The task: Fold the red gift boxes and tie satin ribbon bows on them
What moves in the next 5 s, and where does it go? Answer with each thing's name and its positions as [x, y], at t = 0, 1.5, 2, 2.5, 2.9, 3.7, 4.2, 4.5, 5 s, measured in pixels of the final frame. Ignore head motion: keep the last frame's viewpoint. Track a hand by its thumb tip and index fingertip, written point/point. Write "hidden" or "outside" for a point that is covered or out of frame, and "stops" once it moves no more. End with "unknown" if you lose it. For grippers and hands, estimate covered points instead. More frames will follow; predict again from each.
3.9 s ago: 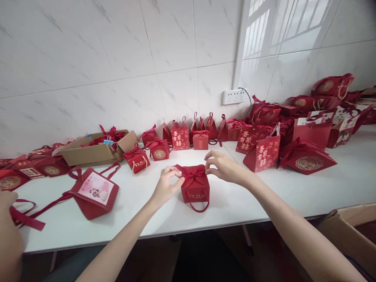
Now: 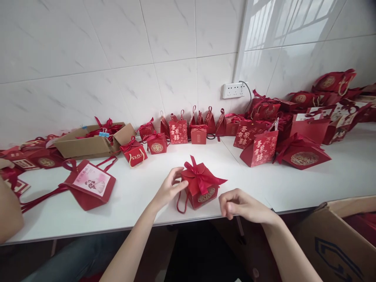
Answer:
left hand: [187, 180]/[183, 168] [195, 178]/[200, 172] [195, 174]/[199, 173] [195, 175]/[203, 174] [194, 173]/[205, 174] [195, 175]/[201, 165] [183, 168]/[179, 178] [183, 171]/[181, 180] [180, 172]/[181, 183]
right hand: [223, 202]/[225, 215] [185, 197]/[189, 214] [194, 200]/[199, 219] [217, 172]/[209, 171] [213, 184]/[210, 188] [216, 166]/[204, 163] [203, 168]/[201, 165] [203, 163]/[210, 170] [205, 164]/[213, 173]

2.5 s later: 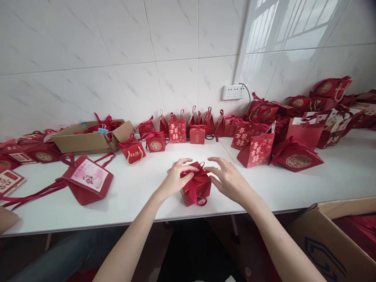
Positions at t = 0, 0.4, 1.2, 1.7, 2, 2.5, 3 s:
left hand: [192, 173]/[199, 172] [191, 171]/[202, 173] [192, 173]/[198, 164] [180, 166]/[176, 176] [180, 169]/[178, 177] [178, 169]/[177, 181] [174, 171]/[172, 178]
right hand: [213, 171]/[205, 170] [208, 182]/[206, 187] [212, 165]/[201, 162] [200, 166]/[198, 164] [200, 162]/[207, 169] [202, 163]/[209, 172] [213, 175]/[205, 166]

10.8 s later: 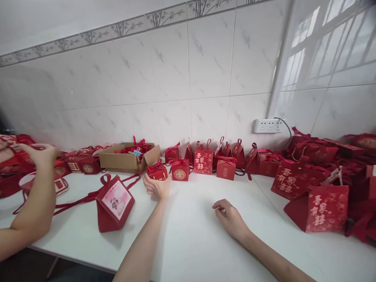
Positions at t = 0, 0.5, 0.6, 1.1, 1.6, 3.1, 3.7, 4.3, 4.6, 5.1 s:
red gift box with gold cord handle: [157, 173] [173, 165] [177, 163] [208, 185] [224, 205] [218, 201] [217, 217] [223, 216] [223, 217] [219, 220]
right hand: [218, 210]/[213, 211] [217, 211]/[214, 212] [217, 211]/[214, 212] [221, 197]/[219, 203] [244, 181]/[234, 191] [231, 195]/[236, 201] [236, 188]/[236, 197] [239, 206]/[251, 237] [225, 227]/[227, 249] [297, 178]/[311, 198]

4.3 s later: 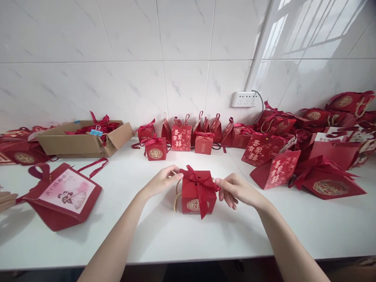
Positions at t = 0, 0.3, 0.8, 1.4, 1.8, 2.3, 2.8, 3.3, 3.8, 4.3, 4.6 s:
red gift box with gold cord handle: [199, 193] [199, 194] [193, 201] [198, 220] [206, 235] [204, 212] [203, 212] [203, 212] [207, 219] [204, 220] [204, 221]
left hand: [182, 173]/[182, 174] [185, 172]/[183, 176] [153, 152]/[151, 160] [192, 108]/[202, 109] [171, 112]/[175, 111] [163, 188]/[159, 194] [191, 199]/[181, 207] [185, 197]/[175, 205] [187, 198]/[178, 205] [189, 200]/[187, 197] [184, 204]/[189, 197]
right hand: [214, 182]/[224, 206] [201, 203]/[202, 221] [271, 149]/[280, 166] [220, 127]/[200, 119] [238, 120]/[221, 121] [236, 172]/[244, 184] [217, 188]/[227, 201] [220, 194]/[229, 202] [219, 192]/[222, 202] [199, 187]/[193, 187] [198, 189]/[198, 184]

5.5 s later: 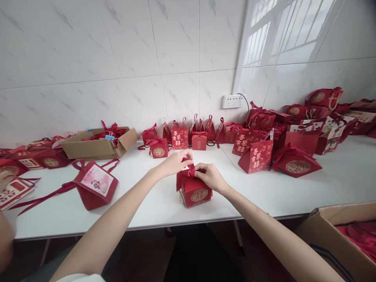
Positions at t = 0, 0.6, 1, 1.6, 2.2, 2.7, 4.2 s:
left hand: [192, 162]/[192, 163] [191, 173]/[189, 177] [193, 169]/[195, 176] [193, 170]/[195, 180] [189, 171]/[193, 179] [190, 186]/[191, 188] [188, 180]/[186, 190]
right hand: [193, 173]/[191, 176] [194, 169]/[193, 172] [195, 169]/[194, 172] [197, 177]/[197, 178] [202, 176]/[200, 182] [215, 176]/[206, 181] [207, 171]/[211, 175]

